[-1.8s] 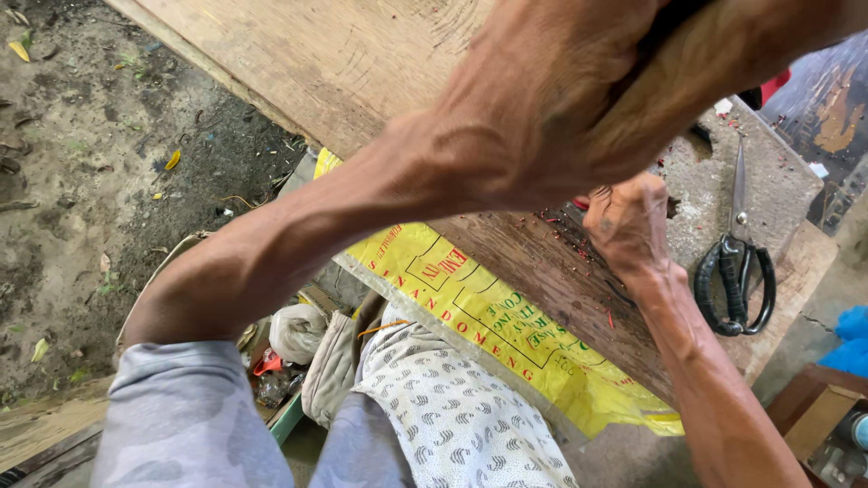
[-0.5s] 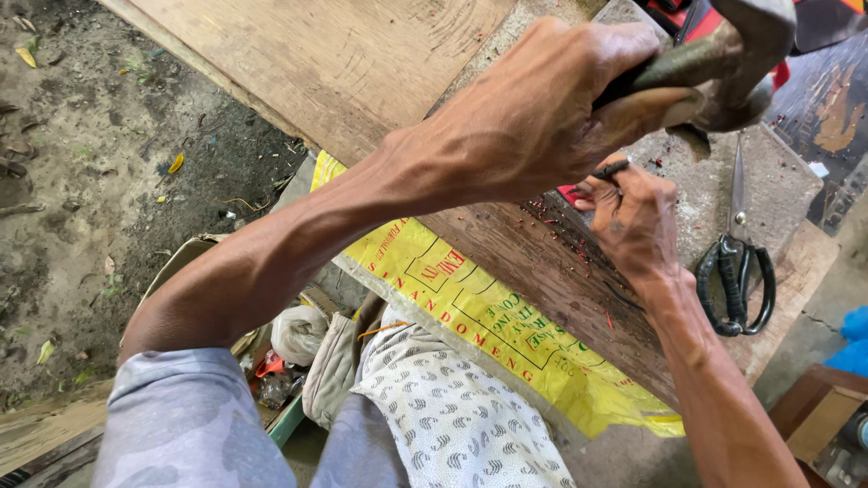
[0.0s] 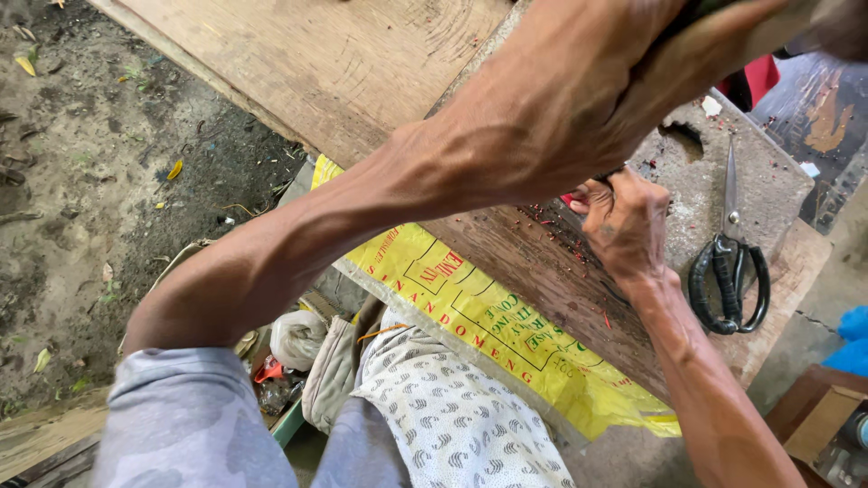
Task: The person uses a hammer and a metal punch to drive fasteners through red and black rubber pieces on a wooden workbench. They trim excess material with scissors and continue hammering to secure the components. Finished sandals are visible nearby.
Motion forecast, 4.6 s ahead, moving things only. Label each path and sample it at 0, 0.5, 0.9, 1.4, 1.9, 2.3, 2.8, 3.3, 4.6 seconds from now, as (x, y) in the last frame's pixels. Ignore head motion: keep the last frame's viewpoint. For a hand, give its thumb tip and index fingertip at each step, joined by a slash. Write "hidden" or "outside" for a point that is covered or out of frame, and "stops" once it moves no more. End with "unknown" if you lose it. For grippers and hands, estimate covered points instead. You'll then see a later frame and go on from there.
claw hammer: (787, 22) (679, 96) (551, 153) (531, 150) (530, 150) (653, 84) (686, 16) (486, 98) (459, 104)
metal hole punch: (605, 176) (613, 178) (618, 179) (615, 182) (607, 185) (603, 176) (607, 172) (699, 179) (642, 230)
crimson and black rubber piece: (567, 199) (567, 199) (567, 199) (567, 199) (567, 199) (567, 199) (567, 199) (567, 199) (597, 172)
left hand: (694, 53)/(706, 22) (687, 125)/(667, 113) (557, 160)/(530, 166) (531, 164)/(512, 166) (528, 166)/(511, 166) (629, 122)/(598, 119) (664, 76)/(682, 32) (497, 101)/(494, 83) (573, 168)/(556, 123)
right hand: (589, 170)/(588, 179) (591, 177)/(590, 185) (605, 171)/(599, 180) (602, 180)/(592, 189) (588, 186)/(586, 194) (582, 176)/(584, 186) (590, 179)/(588, 190) (696, 166)/(671, 169) (638, 228)/(623, 210)

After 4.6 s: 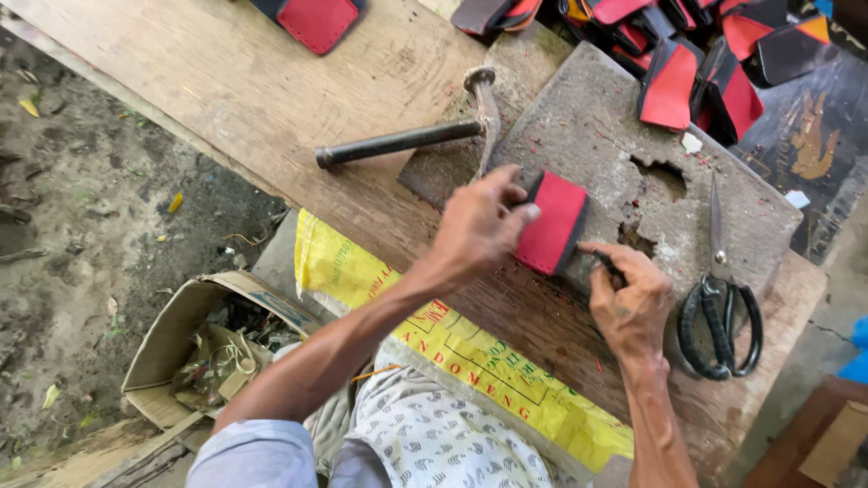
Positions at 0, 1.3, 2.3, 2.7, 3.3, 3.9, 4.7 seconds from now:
metal hole punch: (609, 267) (617, 285) (676, 278) (661, 284) (652, 271) (678, 269) (569, 247)
crimson and black rubber piece: (549, 222) (277, 31) stops
orange-red and black rubber piece: hidden outside (547, 209) (550, 266) (553, 270) (563, 270) (548, 255)
left hand: (534, 210)/(517, 165) (498, 65)/(491, 4) (560, 176)/(571, 166) (545, 265)/(557, 247) (534, 250)/(558, 233) (523, 248)/(565, 227) (527, 233)/(562, 218)
right hand: (605, 265)/(589, 247) (606, 291)/(594, 268) (674, 267)/(652, 266) (686, 272)/(653, 258) (620, 267)/(647, 261) (663, 260)/(674, 258) (561, 243)/(563, 244)

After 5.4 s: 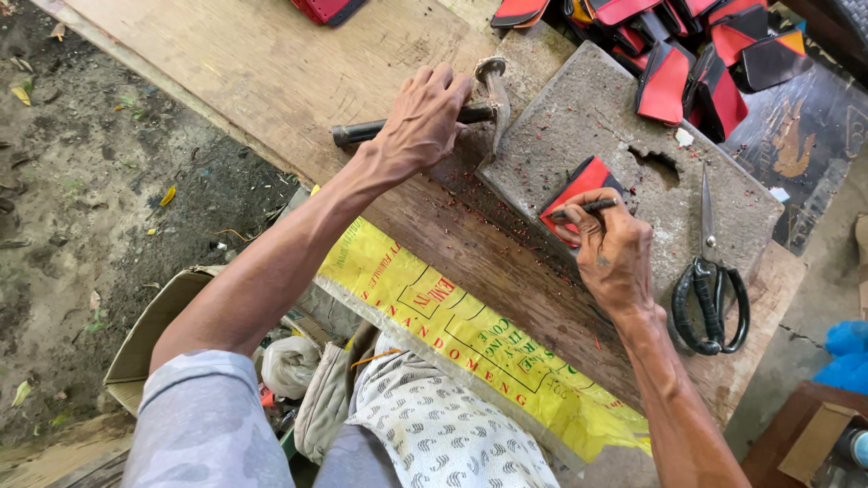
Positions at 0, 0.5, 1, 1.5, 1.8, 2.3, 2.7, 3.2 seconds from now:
claw hammer: (441, 119) (513, 100) (632, 81) (572, 137) (564, 135) (634, 62) (585, 146) (594, 146)
metal hole punch: (580, 209) (575, 203) (569, 195) (583, 202) (582, 202) (587, 205) stops
left hand: (460, 120)/(459, 92) (520, 117)/(500, 124) (651, 102)/(631, 92) (568, 160)/(540, 151) (563, 158)/(533, 149) (654, 122)/(683, 66) (579, 171)/(552, 162) (596, 172)/(565, 146)
right hand: (572, 205)/(570, 208) (555, 201)/(562, 206) (551, 199)/(559, 201) (574, 196)/(574, 202) (571, 199)/(574, 207) (564, 203)/(570, 217) (579, 204)/(579, 211) (570, 206)/(578, 212)

